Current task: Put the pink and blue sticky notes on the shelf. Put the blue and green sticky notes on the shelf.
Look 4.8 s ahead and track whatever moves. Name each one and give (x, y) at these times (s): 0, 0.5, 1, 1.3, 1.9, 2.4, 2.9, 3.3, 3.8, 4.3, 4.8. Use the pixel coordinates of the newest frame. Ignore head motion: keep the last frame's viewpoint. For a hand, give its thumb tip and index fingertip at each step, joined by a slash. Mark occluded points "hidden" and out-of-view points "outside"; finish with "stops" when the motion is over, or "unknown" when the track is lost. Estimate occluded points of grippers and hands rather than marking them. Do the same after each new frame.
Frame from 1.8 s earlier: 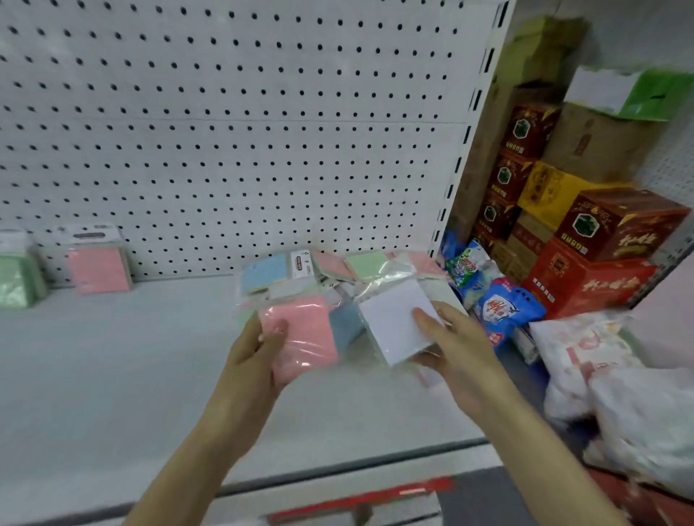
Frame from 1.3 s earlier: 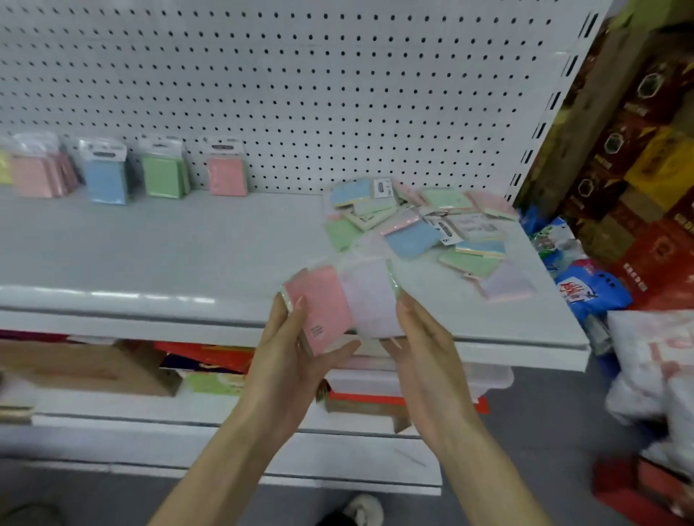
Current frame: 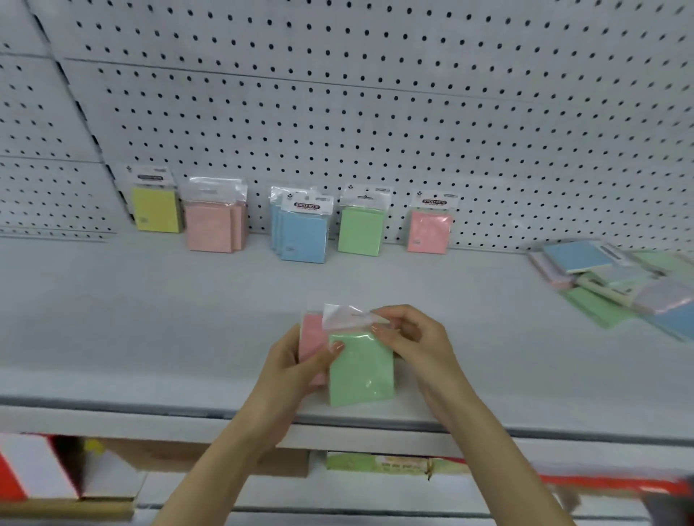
bright pink sticky note pack: (313, 347) (289, 291) (299, 267) (293, 264) (296, 263) (349, 256) (426, 242) (437, 236) stops
green sticky note pack: (361, 368) (375, 309) (360, 237) (361, 239) (368, 236) stops
left hand: (338, 344)/(344, 327) (303, 287)/(298, 275) (301, 263)/(300, 252) (297, 259)/(297, 249) (284, 249)/(303, 256) (335, 242)/(339, 238) (374, 253)/(374, 226) (373, 253)/(376, 238) (385, 258)/(376, 235) (544, 273)/(515, 250) (692, 316)/(641, 301)
right hand: (371, 331)/(372, 317) (385, 285)/(399, 266) (374, 219)/(394, 202) (368, 222)/(398, 197) (372, 253)/(393, 222) (382, 247)/(369, 255) (433, 248)/(448, 220) (437, 244)/(464, 210) (465, 252)/(489, 232) outside/(693, 288) outside

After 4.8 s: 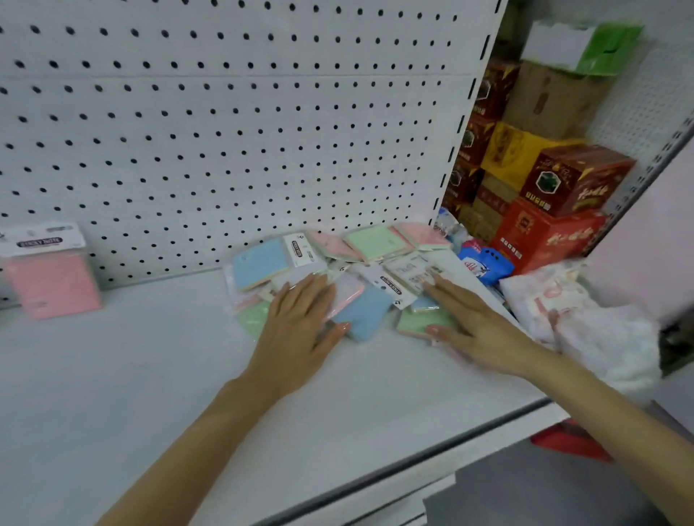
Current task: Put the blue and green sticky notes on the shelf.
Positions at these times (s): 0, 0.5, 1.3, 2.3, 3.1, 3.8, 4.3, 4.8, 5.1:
pale pink sticky note pack: (344, 293) (349, 344) (348, 355) (93, 397) outside outside outside outside outside
blue sticky note pack: (425, 303) (443, 337) (448, 334) (161, 373) outside outside outside outside outside
left hand: (344, 317)/(329, 298) (357, 365)/(341, 316) (366, 380)/(337, 309) (74, 382)/(127, 372) outside outside outside outside outside
right hand: (430, 329)/(425, 283) (461, 347)/(449, 332) (442, 342)/(450, 308) (187, 324)/(191, 316) outside outside outside outside outside

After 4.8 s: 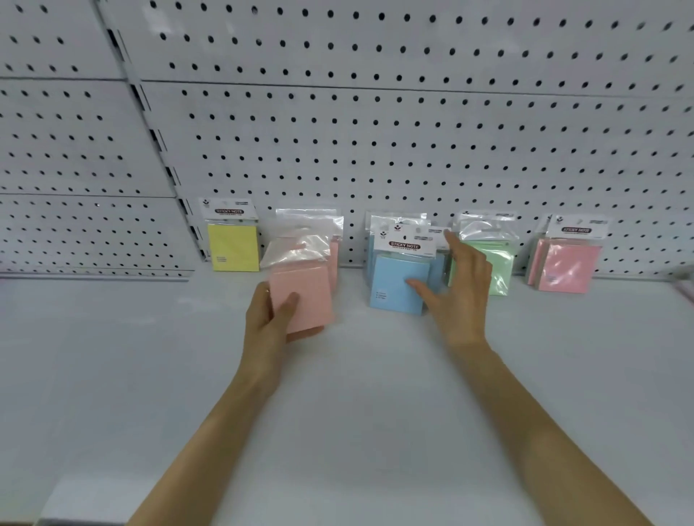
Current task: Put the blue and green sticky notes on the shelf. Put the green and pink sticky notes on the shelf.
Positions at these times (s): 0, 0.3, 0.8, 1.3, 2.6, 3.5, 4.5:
pale pink sticky note pack: (300, 296) (283, 282) (298, 272) (305, 273) stops
left hand: (296, 295)/(294, 284) (278, 285)/(278, 271) (293, 277)/(272, 249) (295, 277)/(290, 262) (553, 262)/(527, 217) outside outside
right hand: (410, 276)/(448, 232) (406, 289)/(458, 248) (403, 293)/(448, 249) (404, 295)/(448, 252) (675, 313)/(675, 273) outside outside

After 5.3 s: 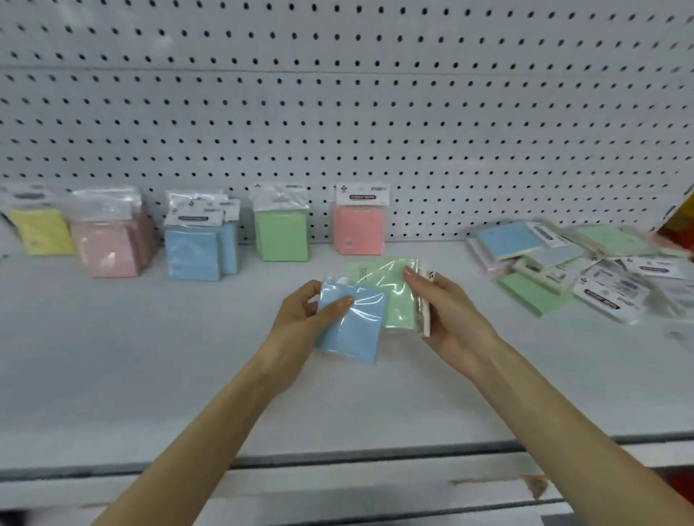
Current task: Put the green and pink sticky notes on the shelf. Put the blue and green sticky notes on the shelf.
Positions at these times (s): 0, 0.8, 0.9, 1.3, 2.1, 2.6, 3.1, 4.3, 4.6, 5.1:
blue sticky note pack: (352, 321) (121, 318) (119, 316) (108, 316) (131, 318) (196, 290) (183, 256) (198, 257) stops
green sticky note pack: (393, 293) (266, 258) (278, 248) (282, 243) (293, 243) stops
left hand: (350, 303)/(347, 298) (140, 292)/(139, 303) (137, 289)/(138, 301) (121, 305)/(129, 288) (145, 303)/(162, 284) (142, 289)/(168, 252) (166, 261)/(151, 241) (289, 252)/(287, 218) (506, 283)/(496, 244) (583, 325)/(544, 290)
right hand: (401, 274)/(387, 274) (298, 241)/(300, 230) (302, 230)/(304, 220) (294, 233)/(301, 220) (196, 304)/(188, 298) (217, 310)/(231, 308) (201, 275)/(219, 273) (388, 309)/(397, 281) (645, 354)/(655, 325) outside

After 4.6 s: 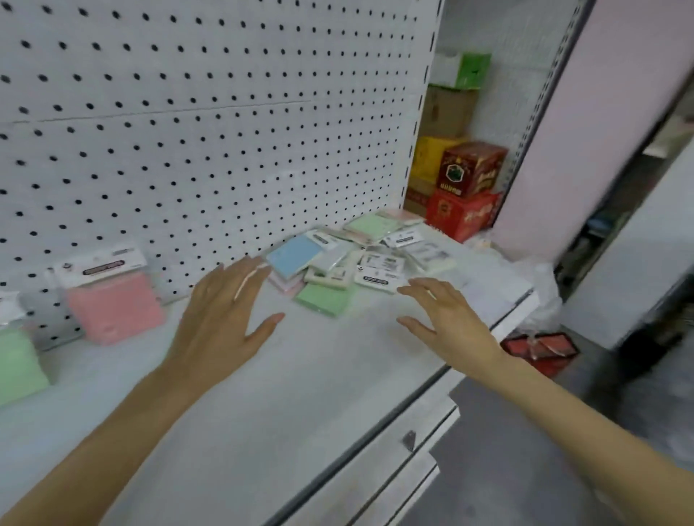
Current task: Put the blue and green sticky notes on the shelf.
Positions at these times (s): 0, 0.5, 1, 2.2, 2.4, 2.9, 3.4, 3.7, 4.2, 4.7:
green sticky note pack: (324, 298) (330, 302) (334, 333) (349, 391) (351, 390) (348, 403) (285, 459) (199, 486) outside outside
pale pink sticky note pack: (451, 313) (487, 293) (483, 329) (450, 331) (452, 322) (418, 353) (357, 404) (264, 428) outside outside
left hand: (277, 311)/(261, 273) (356, 315)/(328, 293) (367, 371)/(335, 341) (364, 385)/(330, 359) (367, 385)/(332, 363) (366, 443)/(327, 430) (281, 453)/(275, 441) (179, 486)/(186, 471) outside outside
right hand: (402, 319)/(401, 291) (474, 314)/(462, 286) (464, 366)/(434, 320) (434, 336)/(420, 318) (431, 310)/(418, 315) (401, 338)/(375, 346) (348, 381)/(321, 390) (274, 401)/(251, 409) (71, 440)/(75, 411) (70, 401)/(73, 379)

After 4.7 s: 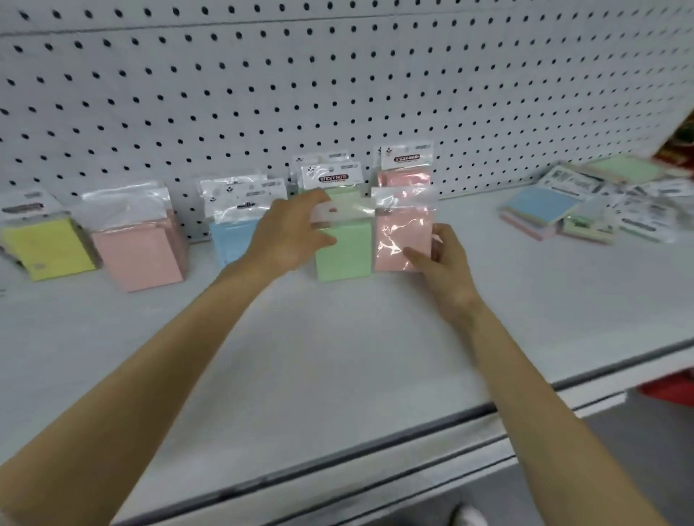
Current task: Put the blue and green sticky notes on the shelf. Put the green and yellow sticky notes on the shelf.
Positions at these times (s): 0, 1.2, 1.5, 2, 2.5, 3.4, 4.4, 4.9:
green sticky note pack: (344, 248) (334, 222) stops
pale pink sticky note pack: (402, 239) (366, 274) (188, 324) (102, 272) (108, 263) (158, 237) hidden hidden
blue sticky note pack: (542, 204) (542, 204) (542, 204) hidden hidden hidden (535, 203) (579, 277)
sticky note pack with barcode label: (648, 219) (648, 219) hidden hidden hidden hidden (650, 213) (677, 272)
left hand: (335, 237)/(331, 202) (286, 245)/(288, 222) (200, 328)/(195, 302) (118, 282)/(99, 259) (119, 272)/(92, 256) (376, 177)/(351, 134) (615, 227)/(563, 193) (645, 263)/(575, 246)
right hand: (408, 249)/(417, 233) (384, 274)/(383, 264) (233, 312)/(235, 292) (157, 280)/(163, 258) (155, 270)/(173, 256) (485, 197)/(468, 144) outside/(642, 213) outside/(692, 252)

